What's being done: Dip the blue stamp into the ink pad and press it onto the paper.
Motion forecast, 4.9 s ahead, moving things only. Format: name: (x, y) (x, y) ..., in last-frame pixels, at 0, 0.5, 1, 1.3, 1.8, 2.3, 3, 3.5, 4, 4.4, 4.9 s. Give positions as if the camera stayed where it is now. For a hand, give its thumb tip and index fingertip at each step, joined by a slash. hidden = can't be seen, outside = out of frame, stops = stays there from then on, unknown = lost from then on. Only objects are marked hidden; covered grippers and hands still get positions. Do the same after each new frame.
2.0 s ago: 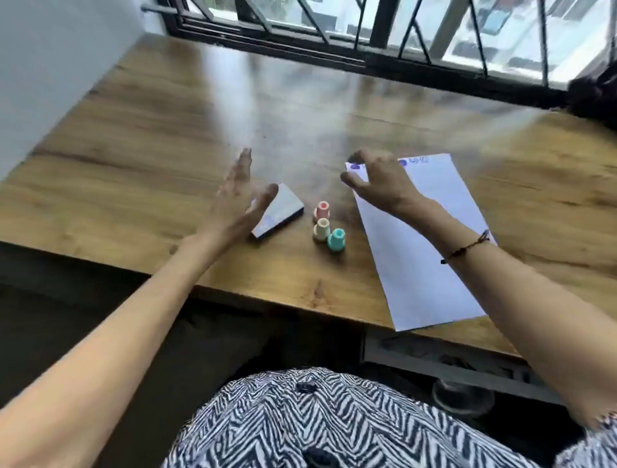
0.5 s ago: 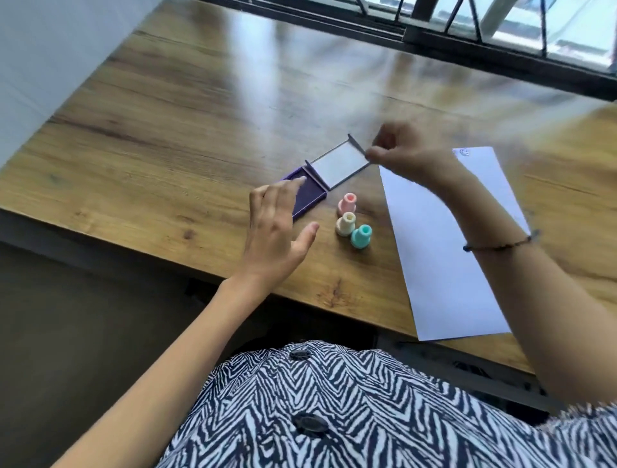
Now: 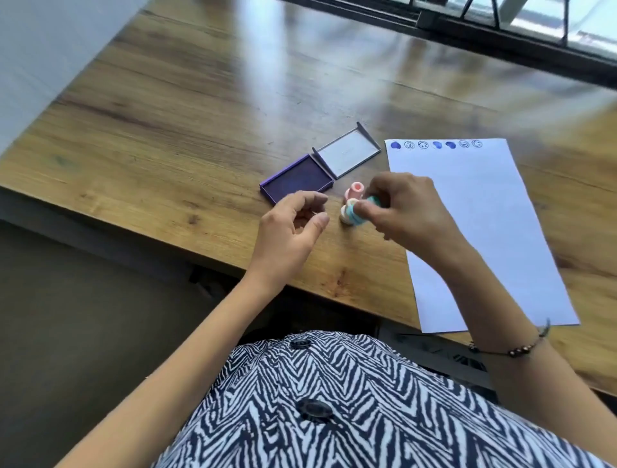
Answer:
turquoise blue stamp: (362, 209) (316, 188) (290, 187) (294, 180) (294, 173) (297, 171) (506, 202) (499, 156) (489, 160) (487, 160) (536, 159)
turquoise blue stamp cap: (352, 214) (306, 192) (268, 196) (273, 199) (274, 201) (275, 192) (476, 158) (475, 168) stops
left hand: (327, 214)/(328, 197) (306, 193)/(311, 190) (269, 193)/(274, 188) (273, 197)/(275, 190) (273, 198)/(275, 191) (277, 191)/(281, 187) (481, 161)/(476, 164) (479, 171)/(473, 167) stops
right hand: (355, 199)/(364, 203) (316, 183)/(314, 181) (294, 189)/(290, 177) (296, 181)/(287, 176) (296, 170)/(287, 170) (297, 171)/(290, 166) (503, 202)/(506, 196) (499, 157)/(496, 148) (493, 159)/(487, 153) (496, 157)/(485, 154) (529, 161)/(537, 153)

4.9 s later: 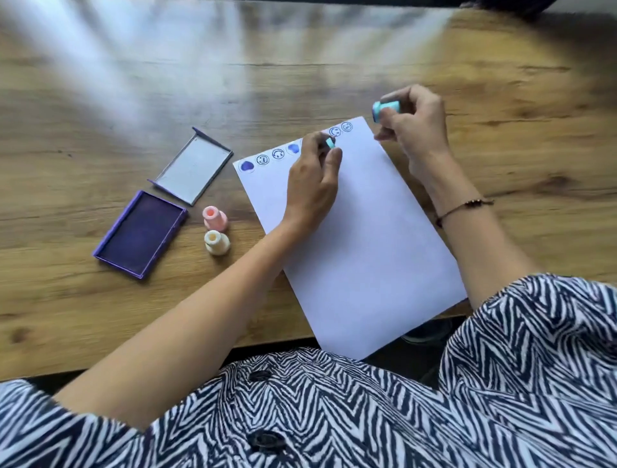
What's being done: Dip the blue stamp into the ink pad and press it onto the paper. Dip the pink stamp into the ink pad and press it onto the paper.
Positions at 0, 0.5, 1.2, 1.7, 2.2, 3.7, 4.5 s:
turquoise blue stamp: (386, 110) (356, 136) (300, 160) (232, 192) (218, 197) stops
pink stamp: (215, 218) (215, 218) (215, 218) (215, 218) (199, 193) (122, 214) (229, 118)
turquoise blue stamp cap: (330, 144) (335, 147) (286, 161) hidden hidden hidden hidden
pink stamp cap: hidden hidden hidden hidden hidden (72, 236) (128, 168)
left hand: (334, 146)/(329, 138) (335, 154)/(335, 143) (285, 156)/(283, 170) (187, 186)/(205, 178) (176, 205)/(186, 193) (64, 229)/(70, 230) (118, 157)/(122, 157)
right hand: (380, 114)/(383, 106) (347, 136)/(351, 131) (295, 156)/(293, 153) (236, 188)/(225, 176) (195, 192)/(194, 189) (121, 204)/(106, 213) (217, 120)/(219, 111)

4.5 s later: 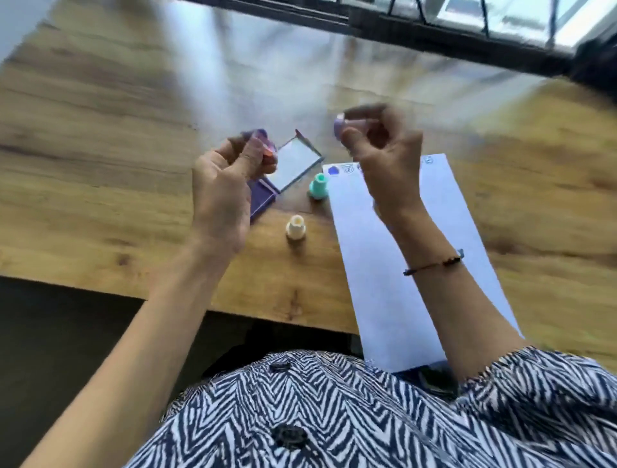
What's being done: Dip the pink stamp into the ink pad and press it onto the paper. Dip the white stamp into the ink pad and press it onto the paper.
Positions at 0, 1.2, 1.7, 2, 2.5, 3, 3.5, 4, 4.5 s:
pink stamp: (351, 126) (353, 194) (349, 199) (350, 198) (360, 191) (380, 199) (370, 204) (359, 205) (328, 208)
pink stamp cap: (266, 147) (350, 233) (350, 228) (351, 226) (350, 224) (349, 223) (349, 203) (345, 208) (321, 211)
left hand: (260, 137)/(268, 137) (351, 226)/(351, 224) (350, 218)/(350, 219) (352, 216)/(350, 221) (352, 216)/(349, 218) (350, 219)/(351, 217) (354, 202)/(361, 196) (349, 203)/(354, 192) (292, 195)/(293, 163)
right hand: (340, 126)/(346, 119) (353, 190)/(350, 185) (351, 189)/(346, 190) (350, 194)/(346, 192) (361, 186)/(352, 187) (369, 195)/(373, 191) (359, 201)/(361, 195) (349, 202)/(351, 197) (326, 204)/(327, 198)

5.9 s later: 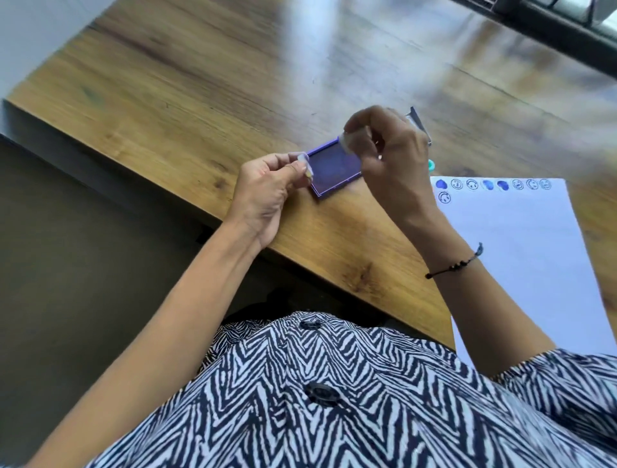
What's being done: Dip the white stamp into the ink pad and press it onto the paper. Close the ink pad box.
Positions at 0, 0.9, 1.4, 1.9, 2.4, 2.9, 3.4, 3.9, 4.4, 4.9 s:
white stamp: (354, 141) (353, 144) (501, 224) (464, 209) (460, 209) (461, 210) (507, 228) (501, 231) (476, 212) (429, 221)
white stamp cap: (306, 166) (317, 149) (466, 243) (460, 250) (459, 250) (458, 250) (459, 247) (469, 221) (457, 207) (419, 224)
left hand: (306, 162)/(312, 159) (319, 147)/(324, 141) (458, 248)/(472, 231) (461, 248)/(460, 236) (460, 247)/(462, 236) (460, 247)/(458, 238) (461, 243)/(465, 236) (470, 221)/(481, 218) (458, 203)/(462, 192) (414, 169)/(418, 158)
right hand: (356, 135)/(345, 132) (360, 138)/(348, 133) (495, 220)/(507, 213) (466, 207)/(465, 199) (467, 203)/(458, 197) (466, 201)/(454, 199) (494, 224)/(504, 218) (486, 221)/(496, 217) (462, 205)/(471, 202) (421, 221)/(435, 207)

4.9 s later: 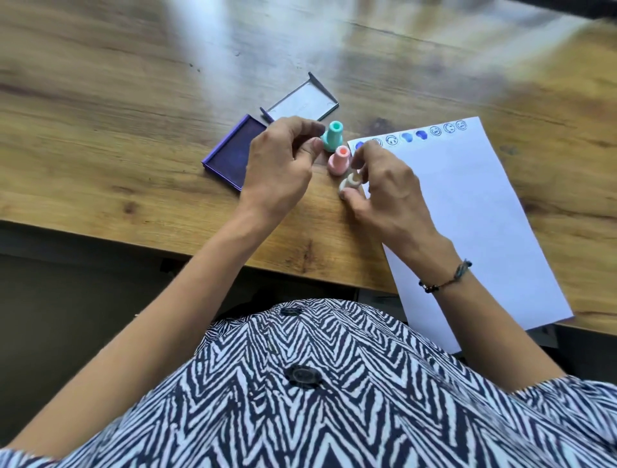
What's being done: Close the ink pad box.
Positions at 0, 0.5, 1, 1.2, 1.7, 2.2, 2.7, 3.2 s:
grey ink pad lid: (302, 104) (315, 102) (276, 47) (244, 55) (242, 153) (239, 158) (240, 159) (228, 154)
left hand: (319, 135)/(321, 123) (312, 124)/(290, 84) (285, 86)/(248, 25) (264, 99)/(207, 31) (200, 133)/(193, 85) (205, 144)/(196, 94) (203, 147)/(193, 97) (202, 148)/(192, 99)
right hand: (346, 184)/(355, 167) (342, 74)/(345, 75) outside/(280, 48) (254, 12)/(231, 77) (236, 193)/(258, 146) (232, 195)/(253, 146) (228, 197)/(252, 143) (210, 188)/(237, 134)

